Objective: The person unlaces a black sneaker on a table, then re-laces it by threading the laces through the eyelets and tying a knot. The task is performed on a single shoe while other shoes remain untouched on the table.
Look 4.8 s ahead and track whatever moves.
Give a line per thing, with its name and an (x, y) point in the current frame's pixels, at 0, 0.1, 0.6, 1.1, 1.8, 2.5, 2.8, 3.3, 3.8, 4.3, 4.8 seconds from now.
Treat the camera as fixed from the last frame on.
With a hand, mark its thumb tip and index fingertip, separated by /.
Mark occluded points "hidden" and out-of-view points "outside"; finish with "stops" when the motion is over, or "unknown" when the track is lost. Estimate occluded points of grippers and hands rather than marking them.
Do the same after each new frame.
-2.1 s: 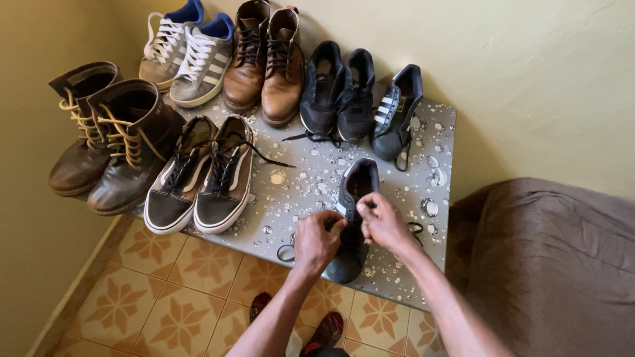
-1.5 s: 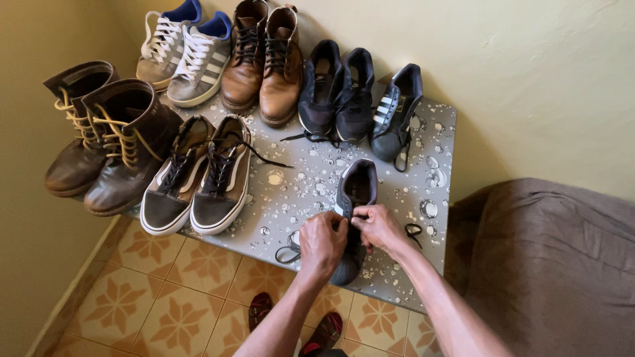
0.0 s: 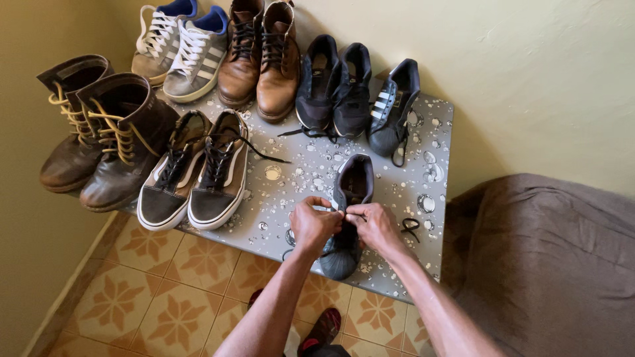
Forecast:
black shoelace: (344, 220) (344, 220) (353, 213) (388, 203) (364, 215) (357, 203) (357, 204) (368, 212) (370, 211) (363, 227) (381, 220)
left hand: (340, 212)/(331, 206) (343, 212)/(330, 206) (350, 200)/(343, 183) (339, 204)/(340, 188) (334, 208)/(345, 189) (337, 210)/(346, 203) (334, 212)/(345, 202) (331, 244)/(327, 206) (334, 276)/(328, 238) (343, 290)/(325, 239) (347, 268)/(330, 228)
right hand: (348, 217)/(344, 212) (348, 218)/(345, 212) (365, 213)/(352, 211) (566, 151)/(562, 144) (373, 196)/(372, 186) (360, 211)/(356, 205) (365, 207)/(354, 197) (386, 185)/(386, 189) (400, 172)/(397, 161) (362, 234)/(366, 230) (431, 209)/(425, 202)

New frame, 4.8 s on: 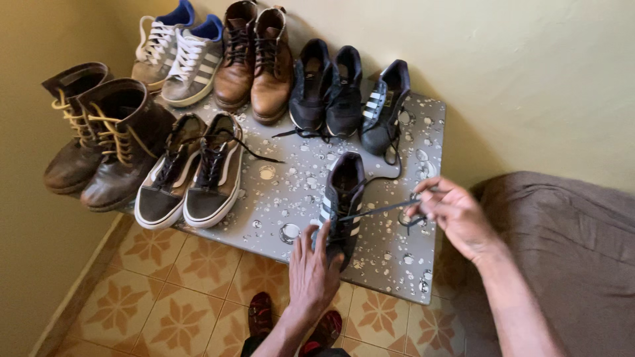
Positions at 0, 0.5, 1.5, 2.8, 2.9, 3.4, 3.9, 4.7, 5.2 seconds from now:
black shoelace: (372, 210) (412, 199) (361, 229) (355, 219) (355, 219) (355, 219) (347, 214) (349, 215) (308, 186)
left hand: (340, 258)/(324, 219) (367, 218)/(364, 213) (396, 277)/(396, 274) (343, 213)/(351, 207) (344, 214)/(351, 210) (345, 210)/(346, 209) (326, 189)/(336, 188) (342, 202)/(341, 202) (143, 83)/(147, 78)
right hand: (420, 198)/(414, 192) outside (379, 219)/(371, 200) (359, 213)/(356, 216) (359, 213)/(354, 214) (356, 212)/(360, 214) (351, 210)/(359, 216) (356, 212)/(362, 217) (359, 211)/(369, 219)

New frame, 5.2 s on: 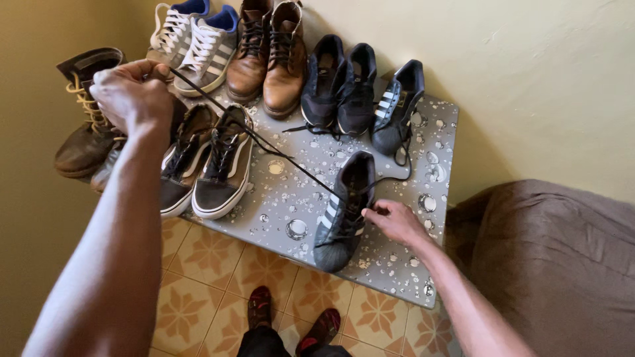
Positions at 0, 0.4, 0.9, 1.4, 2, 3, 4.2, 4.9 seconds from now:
black shoelace: (317, 183) (331, 203) (339, 211) stops
left hand: (158, 72)/(162, 67) (259, 154)/(262, 148) (330, 216)/(335, 196) (331, 223)/(332, 203) (320, 208)/(325, 199) (318, 200)/(318, 195) (325, 199)/(324, 202) (327, 200)/(323, 204)
right hand: (367, 211)/(376, 220) (366, 208)/(372, 208) (370, 215)/(363, 212) (363, 218)/(362, 213) (362, 217)/(356, 203) (362, 205)/(356, 202) (365, 197)/(362, 196) (358, 196)/(370, 204)

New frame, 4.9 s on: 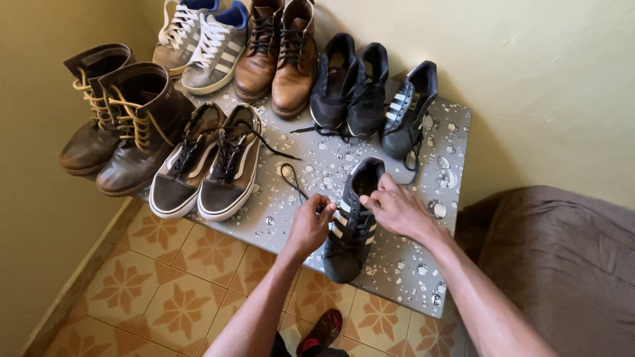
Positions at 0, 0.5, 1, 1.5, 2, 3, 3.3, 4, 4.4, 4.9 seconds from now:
black shoelace: (349, 214) (353, 216) (356, 222) (361, 226) (358, 219) (350, 215) (356, 219) (351, 218) (351, 221) (359, 216)
left hand: (333, 205)/(328, 209) (337, 204)/(330, 209) (293, 208)/(291, 205) (226, 141)/(225, 132) (234, 112)/(219, 93) (312, 188)/(307, 173) (346, 214)/(335, 226) (339, 195)/(338, 206) (340, 187)/(341, 196) (291, 169)/(304, 176)
right hand: (365, 202)/(376, 210) (373, 234)/(367, 212) (441, 219)/(444, 226) (615, 231)/(593, 237) (485, 231)/(487, 225) (374, 236)/(380, 243) (418, 243)/(414, 251) (393, 237)/(388, 235) (377, 210)/(378, 219) (504, 193)/(502, 195)

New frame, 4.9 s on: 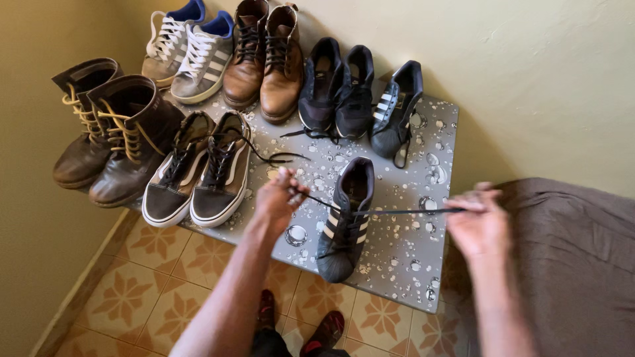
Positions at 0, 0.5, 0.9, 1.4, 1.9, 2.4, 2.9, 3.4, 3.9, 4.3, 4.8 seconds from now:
black shoelace: (349, 213) (344, 214) (340, 213) (342, 226) (343, 225) (343, 225) (343, 223) stops
left hand: (281, 169)/(295, 176) (200, 118)/(215, 127) (262, 142)/(271, 145) (343, 224)/(344, 233) (348, 223)/(340, 232) (339, 212)/(335, 213) (342, 212)/(335, 213) (340, 214)/(338, 219) (341, 212)/(342, 225) (341, 208)/(340, 220) (348, 199)/(338, 184)
right hand: (491, 183)/(488, 186) (513, 223)/(510, 219) (399, 228)/(397, 220) (353, 228)/(350, 212) (355, 224)/(342, 217) (359, 209)/(353, 197) (354, 212)/(355, 204) (353, 213)/(351, 206) (354, 214)/(352, 206) (353, 215)/(351, 206) (361, 215)/(348, 203)

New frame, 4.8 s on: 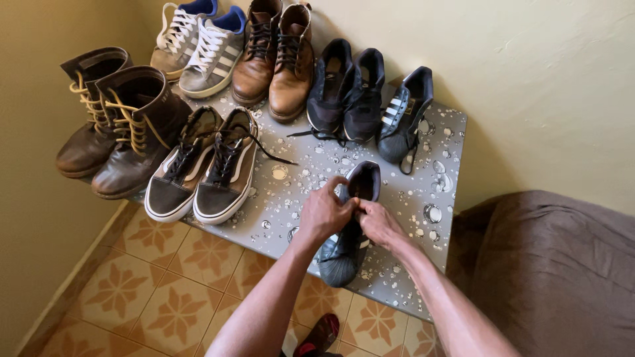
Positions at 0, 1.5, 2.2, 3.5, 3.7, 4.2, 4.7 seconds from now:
black shoelace: (348, 220) (369, 218) (361, 212) (359, 223) (361, 224) (366, 222) (375, 227)
left hand: (355, 202)/(345, 186) (340, 207)/(352, 201) (343, 212)/(352, 208) (346, 246)/(340, 194) (358, 268)/(330, 206) (347, 270)/(332, 218) (357, 265)/(347, 220)
right hand: (365, 218)/(353, 205) (383, 210)/(377, 203) (364, 208)/(362, 211) (361, 216)/(366, 212) (361, 214)/(365, 210) (370, 204)/(369, 199) (396, 219)/(403, 247)

